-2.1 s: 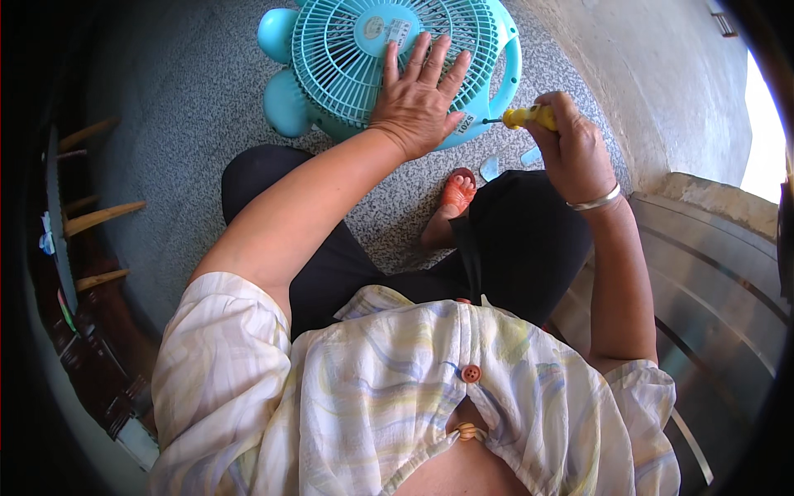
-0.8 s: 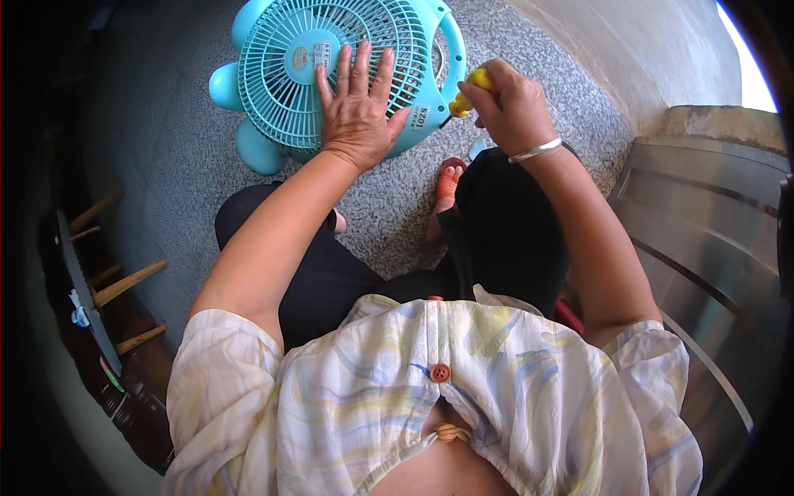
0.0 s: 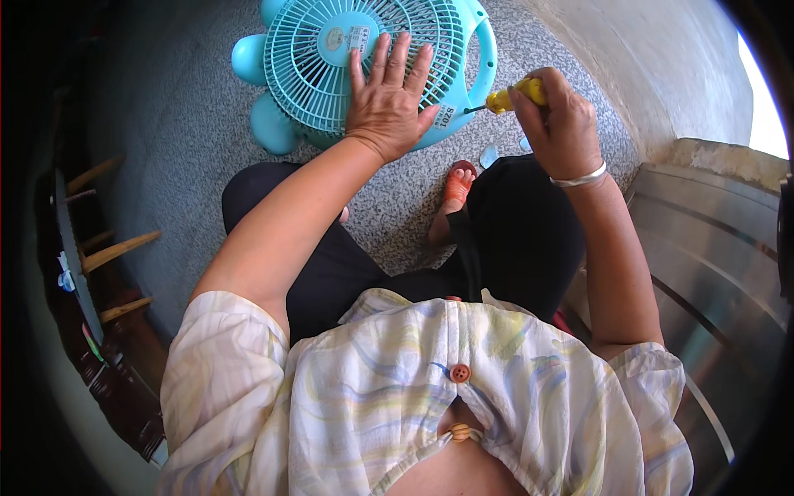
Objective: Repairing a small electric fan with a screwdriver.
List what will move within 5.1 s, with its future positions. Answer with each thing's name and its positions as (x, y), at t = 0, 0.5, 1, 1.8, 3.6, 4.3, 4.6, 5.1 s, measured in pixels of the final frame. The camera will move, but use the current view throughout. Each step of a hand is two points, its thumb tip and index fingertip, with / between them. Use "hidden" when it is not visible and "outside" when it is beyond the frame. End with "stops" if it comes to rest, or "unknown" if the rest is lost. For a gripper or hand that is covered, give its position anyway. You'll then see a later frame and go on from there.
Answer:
yellow-handled screwdriver: (510, 98) (503, 97) (501, 97) (496, 104) (480, 91) (483, 95) (486, 97) (468, 130)
small turquoise electric fan: (360, 52) hidden hidden (360, 57) (361, 58) (361, 58) (361, 58) (372, 64)
right hand: (513, 95)/(532, 91) (504, 97)/(521, 86) (505, 96)/(521, 86) (494, 104)/(509, 86) (467, 102)/(488, 71) (476, 97)/(491, 70) (472, 105)/(487, 69) (470, 138)/(480, 116)

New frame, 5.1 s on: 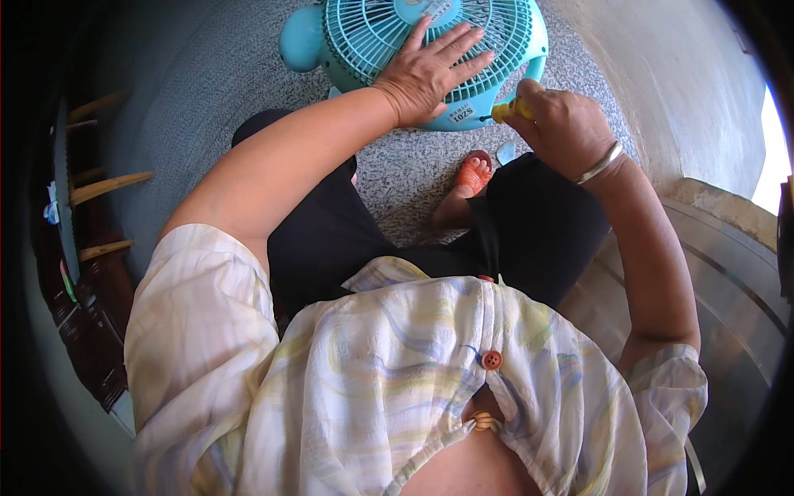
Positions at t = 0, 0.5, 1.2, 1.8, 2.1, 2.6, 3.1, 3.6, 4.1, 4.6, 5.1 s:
yellow-handled screwdriver: (512, 112) (511, 104) (505, 96) (489, 55) (493, 61) (515, 89) (498, 87) (503, 97) (505, 102) (514, 108) (514, 103)
left hand: (445, 98)/(492, 53) (474, 128)/(473, 128) (455, 109)/(458, 100) (453, 77)/(450, 84) (448, 75)/(448, 85) (460, 93)/(462, 94) (466, 101)/(467, 100) stops
right hand: (513, 119)/(526, 102) (511, 106)/(533, 95) (507, 91)/(530, 85) (488, 34)/(476, 18) (499, 38)/(487, 23) (523, 94)/(527, 71) (494, 86)/(521, 66) (497, 100)/(524, 88) (508, 109)/(529, 92) (518, 113)/(545, 96) (523, 100)/(545, 96)

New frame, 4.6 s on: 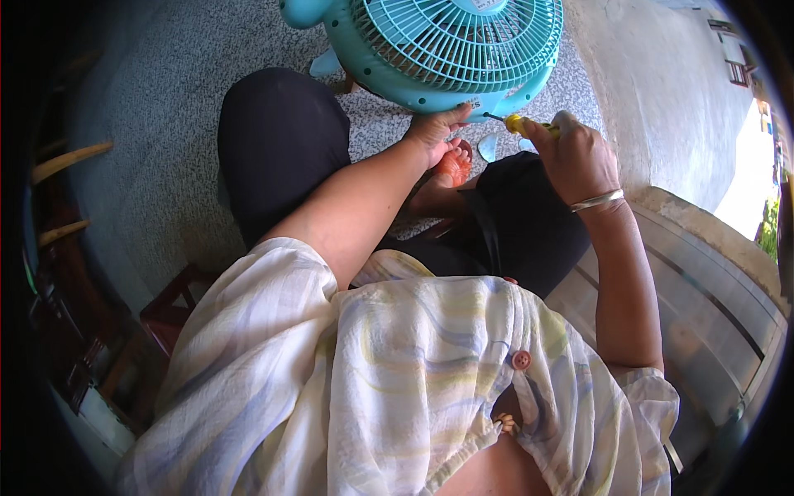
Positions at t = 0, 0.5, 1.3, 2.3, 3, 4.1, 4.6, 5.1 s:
yellow-handled screwdriver: (525, 125) (527, 121) (529, 121) (522, 115) hidden (533, 106) (531, 107) (530, 99)
small turquoise electric fan: (452, 27) (450, 29) (447, 28) (436, 22) (468, 15) (456, 17) stops
left hand: (469, 104)/(463, 100) (469, 104)/(461, 100) (468, 103)/(460, 98) (462, 102)/(455, 99) (512, 118)/(508, 97) (516, 127)/(518, 107) stops
right hand: (529, 132)/(555, 119) (538, 122)/(555, 120) (528, 124)/(544, 102) (521, 115)/(547, 108) (511, 93)/(533, 118) (531, 116)/(548, 96) stops

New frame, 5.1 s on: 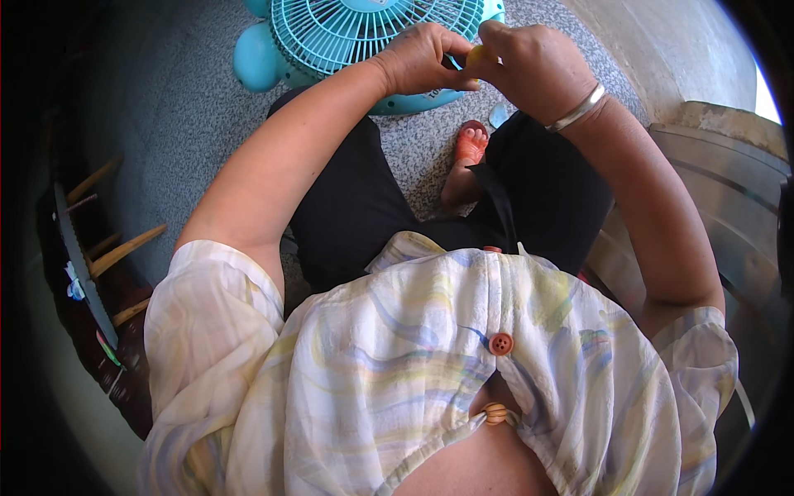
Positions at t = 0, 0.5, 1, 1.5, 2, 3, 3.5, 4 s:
yellow-handled screwdriver: (476, 57) (491, 71) (490, 81) (514, 85) (495, 89) (488, 83) (491, 78) (487, 86)
left hand: (476, 87)/(477, 69) (477, 90)/(483, 71) (470, 71)/(485, 56) (466, 68)/(481, 54) unknown
right hand: (479, 73)/(484, 45) (478, 83)/(498, 55) (500, 88)/(526, 75) (532, 92)/(551, 87) (498, 96)/(524, 91) (471, 91)/(507, 76) (488, 92)/(513, 78) (492, 102)/(512, 90)

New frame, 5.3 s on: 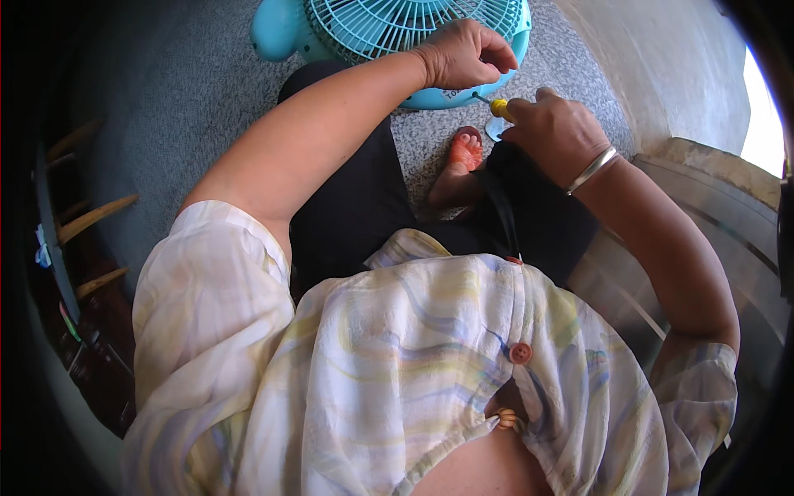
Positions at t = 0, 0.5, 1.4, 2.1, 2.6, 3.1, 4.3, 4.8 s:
yellow-handled screwdriver: (501, 109) (505, 99) (509, 91) (503, 91) (488, 90) (496, 88) (498, 90) (505, 90)
left hand: (496, 75)/(510, 66) (500, 77)/(515, 69) (495, 64)/(516, 60) (487, 64)/(505, 57) (492, 64)/(502, 56) (487, 66)/(503, 58) (494, 66)/(507, 60) (479, 43)/outside
right hand: (507, 130)/(517, 110) (520, 110)/(530, 105) (510, 77)/(516, 89) (510, 83)/(509, 63) (490, 80)/(501, 69) (505, 96)/(516, 76) (501, 104)/(505, 80) (501, 82)/(531, 89)

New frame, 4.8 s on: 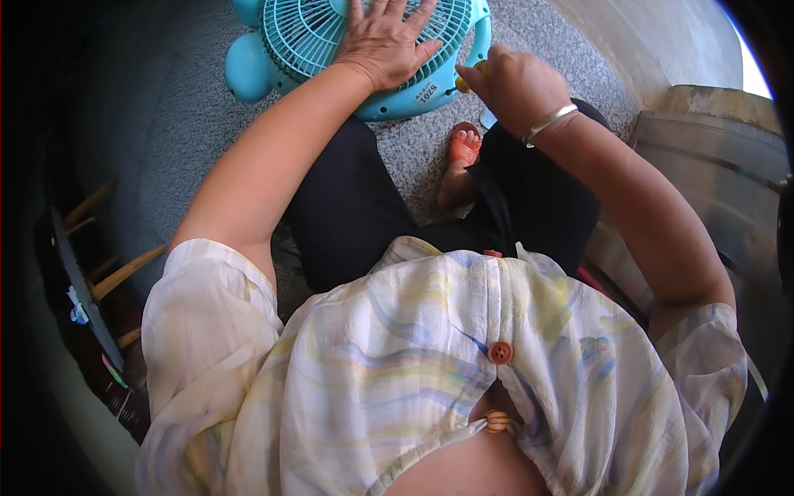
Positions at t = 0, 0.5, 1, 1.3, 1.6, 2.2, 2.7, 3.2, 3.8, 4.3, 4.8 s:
yellow-handled screwdriver: (469, 79) (459, 85) (456, 88) (464, 70) (459, 103) (466, 82) (463, 67) (473, 73) (512, 94) (537, 60) (519, 56)
right hand: (461, 73)/(496, 71) (470, 91)/(460, 65) (454, 91)/(466, 62) (451, 83)/(485, 73) (469, 91)/(460, 77) (466, 97)/(465, 77) (460, 75)/(466, 43) (461, 80)/(469, 53) (527, 92)/(538, 84) (559, 61)/(552, 68) (518, 67)/(511, 79)

